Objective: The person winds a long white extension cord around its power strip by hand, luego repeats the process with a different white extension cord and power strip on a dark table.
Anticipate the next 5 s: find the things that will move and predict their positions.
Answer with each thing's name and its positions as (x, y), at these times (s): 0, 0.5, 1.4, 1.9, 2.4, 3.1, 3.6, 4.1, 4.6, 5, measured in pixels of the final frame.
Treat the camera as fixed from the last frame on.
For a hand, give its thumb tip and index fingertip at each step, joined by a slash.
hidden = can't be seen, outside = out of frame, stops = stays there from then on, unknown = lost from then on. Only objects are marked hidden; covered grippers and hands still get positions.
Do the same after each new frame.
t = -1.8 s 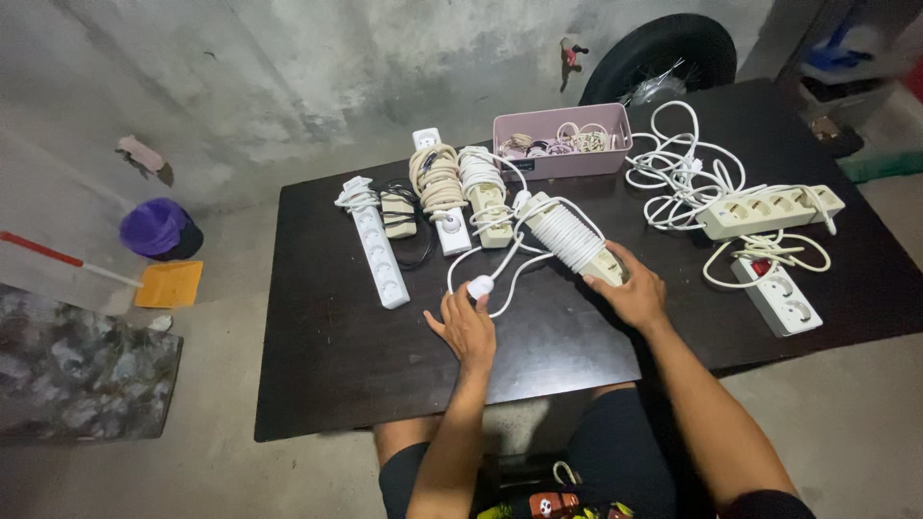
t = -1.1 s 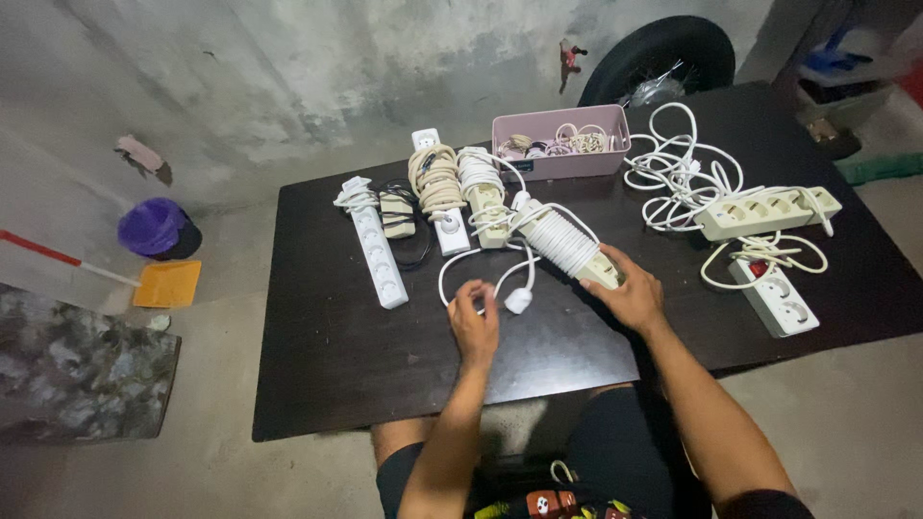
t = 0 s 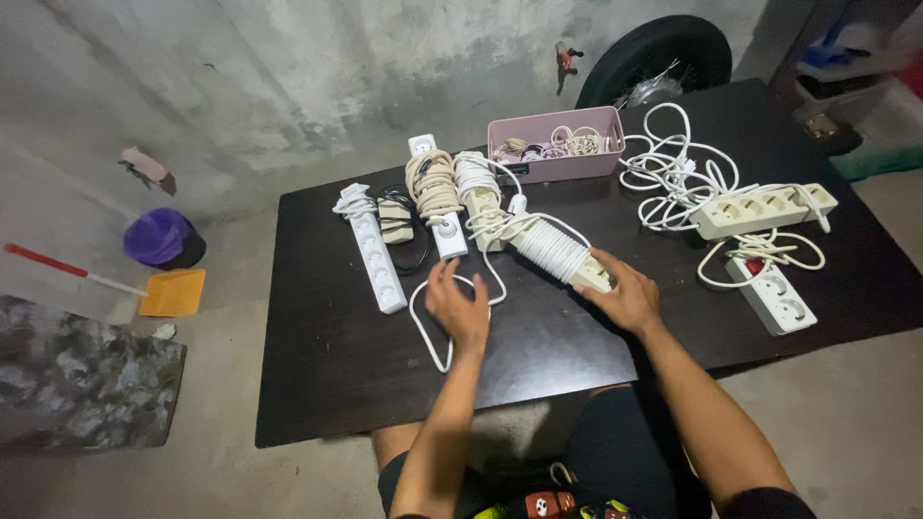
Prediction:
cream power strip with long white cord: (554, 251) (558, 253) (566, 236) (525, 252) (508, 260) (506, 258) (515, 253) (514, 254) (510, 254) (507, 254)
left hand: (478, 278)/(452, 262) (520, 235)/(518, 233) (487, 259)/(485, 258) (537, 293)/(530, 274) (523, 287)/(523, 268) (540, 285)/(523, 261) (548, 285)/(544, 277) (546, 282)/(534, 286) (540, 284)/(535, 293) (535, 275)/(536, 301)
right hand: (577, 292)/(594, 251) (579, 291)/(595, 249) (595, 274)/(599, 234) (568, 287)/(566, 238) (558, 293)/(544, 237) (556, 293)/(551, 242) (561, 289)/(562, 243) (559, 296)/(561, 246) (551, 292)/(556, 248) (548, 294)/(554, 254)

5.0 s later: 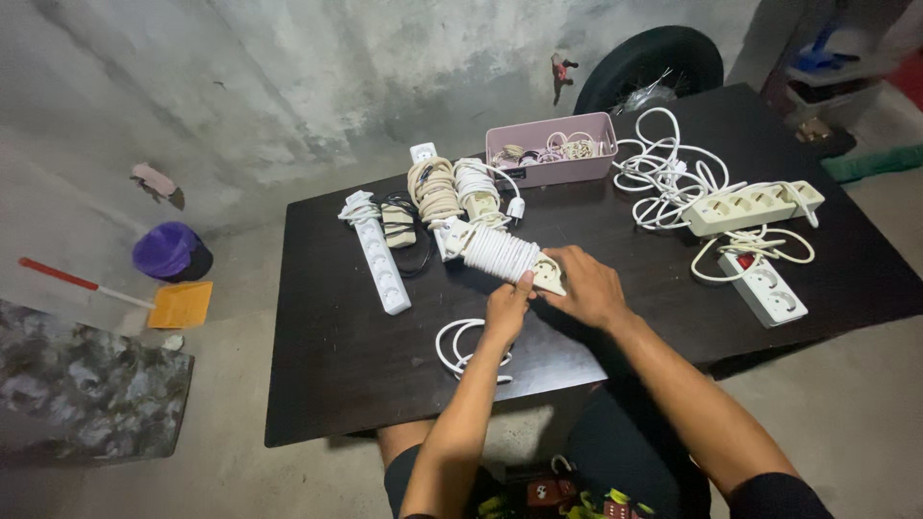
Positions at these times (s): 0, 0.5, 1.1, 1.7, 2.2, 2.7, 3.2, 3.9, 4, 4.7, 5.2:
cream power strip with long white cord: (502, 254) (514, 246) (512, 252) (522, 251) (530, 273) (525, 296) (526, 297) (545, 279) (539, 282) (523, 307) (503, 295)
left hand: (530, 274)/(532, 299) (530, 280)/(535, 299) (534, 291)/(529, 300) (522, 300)/(512, 302) (538, 267)/(532, 258) (540, 269)/(532, 258) (533, 268)/(533, 260) (517, 234)/(517, 228) (516, 228)/(516, 221) (512, 261)/(514, 260) (538, 272)/(543, 269)
right hand: (543, 292)/(548, 252) (550, 291)/(548, 268) (552, 298)/(544, 258) (562, 297)/(556, 258) (561, 310)/(547, 272) (583, 313)/(551, 277) (593, 310)/(550, 264) (623, 296)/(556, 245) (618, 295)/(553, 245) (604, 327)/(537, 259) (576, 320)/(530, 256)

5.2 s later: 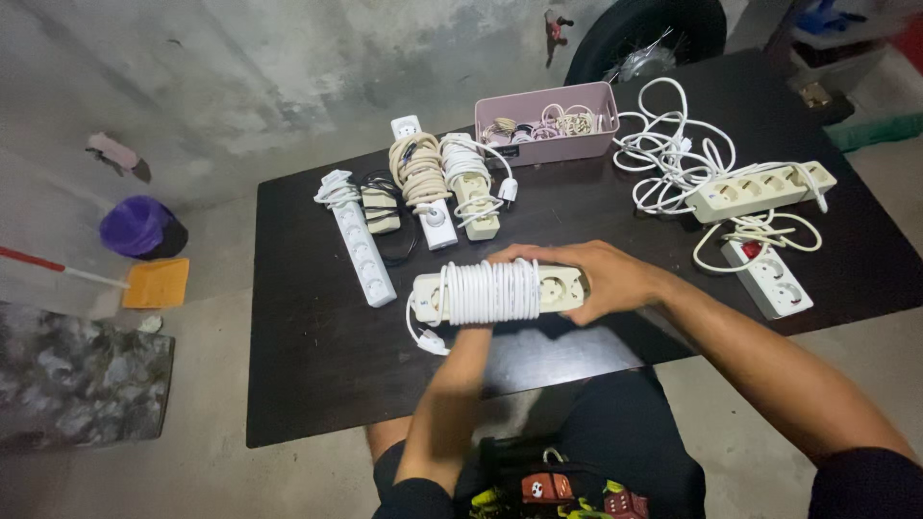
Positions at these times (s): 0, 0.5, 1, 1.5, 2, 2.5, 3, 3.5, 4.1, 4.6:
cream power strip with long white cord: (495, 291) (504, 252) (502, 238) (501, 243) (506, 247) (504, 253) (512, 291) (508, 285) (498, 287) (511, 264)
left hand: (530, 260)/(535, 257) (523, 277)/(521, 263) (534, 277)/(541, 277) (528, 286)/(536, 285) (532, 291)/(537, 288) (536, 282)/(525, 275) (541, 270)/(532, 253) (528, 250)/(526, 248) (511, 242)/(512, 238) (505, 232)/(493, 212)
right hand: (572, 318)/(523, 250) (572, 285)/(534, 220) (567, 271)/(535, 213) (562, 279)/(535, 215) (564, 282)/(545, 237) (565, 287)/(544, 243) (573, 302)/(546, 269) (571, 301)/(534, 257) (559, 309)/(528, 256) (561, 294)/(542, 240)

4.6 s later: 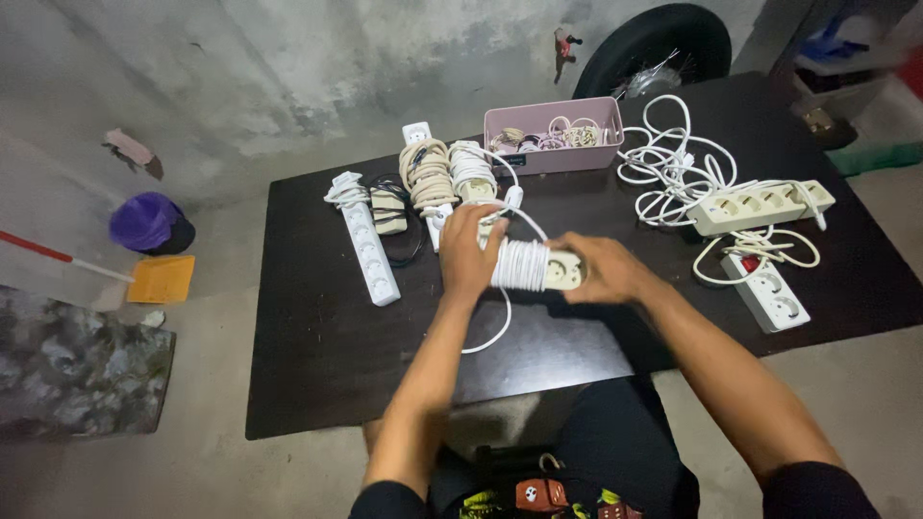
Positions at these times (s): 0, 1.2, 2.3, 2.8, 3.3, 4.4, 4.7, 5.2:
cream power strip with long white cord: (516, 265) (513, 236) (537, 241) (514, 279) (511, 286) (512, 255) (506, 261) (520, 239)
left hand: (513, 233)/(502, 213) (544, 275)/(538, 274) (537, 250)/(531, 245) (534, 246)/(531, 237) (524, 246)/(527, 241) (532, 285)/(515, 241) (541, 269)/(537, 235) (549, 286)/(538, 275)
right hand: (565, 297)/(549, 243) (566, 270)/(556, 218) (568, 276)/(552, 224) (573, 299)/(545, 254) (573, 311)/(537, 255) (565, 284)/(553, 242) (564, 288)/(549, 246) (568, 271)/(564, 232)

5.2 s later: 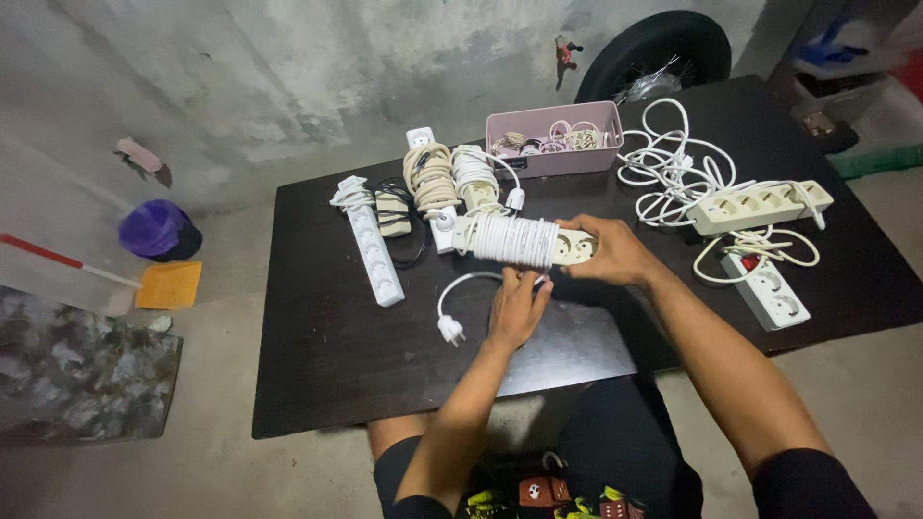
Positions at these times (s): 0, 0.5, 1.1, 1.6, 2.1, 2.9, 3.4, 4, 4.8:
cream power strip with long white cord: (519, 241) (524, 230) (520, 240) (528, 282) (519, 285) (515, 287) (524, 258) (513, 256) (511, 241)
left hand: (548, 287)/(538, 276) (545, 288)/(539, 282) (548, 272)/(535, 264) (552, 277)/(545, 257) (541, 258)/(531, 242) (533, 254)/(533, 251) (478, 236)/(464, 235) (550, 268)/(546, 232) (557, 271)/(553, 255)
right hand: (567, 271)/(562, 233) (563, 264)/(568, 225) (568, 275)/(563, 235) (574, 296)/(560, 260) (573, 303)/(550, 266) (576, 311)/(548, 252) (573, 286)/(556, 236) (566, 281)/(557, 241) (560, 271)/(554, 230)

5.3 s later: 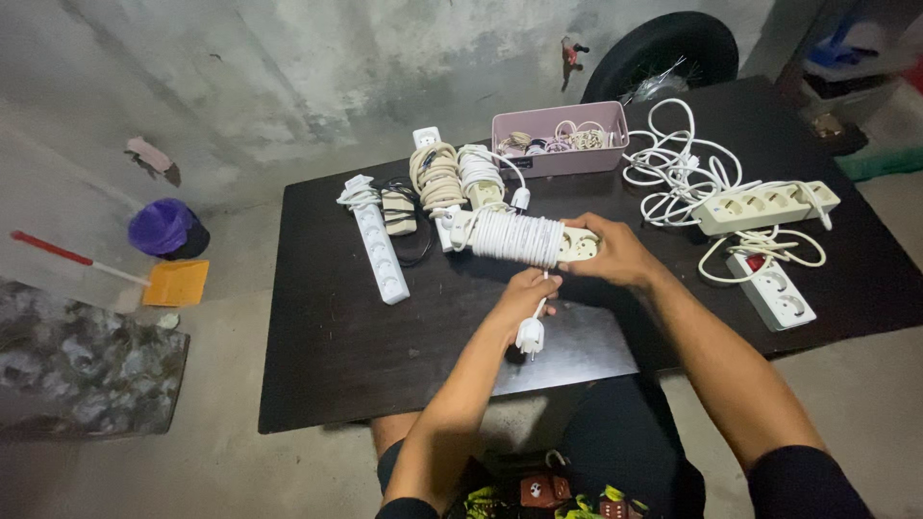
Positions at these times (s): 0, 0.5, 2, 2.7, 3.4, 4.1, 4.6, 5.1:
cream power strip with long white cord: (519, 238) (523, 239) (520, 281) (513, 286) (525, 247) (530, 228) stops
left hand: (558, 278)/(557, 279) (544, 299)/(548, 284) (557, 241)/(547, 223) (546, 235)/(537, 250) (458, 252)/(415, 237) (469, 239)/(421, 210) (460, 234)/(415, 209) (454, 236)/(410, 211)
right hand: (568, 269)/(564, 228) (566, 270)/(568, 228) (560, 305)/(553, 260) (557, 314)/(546, 248) (547, 291)/(577, 236) (535, 273)/(581, 239) stops

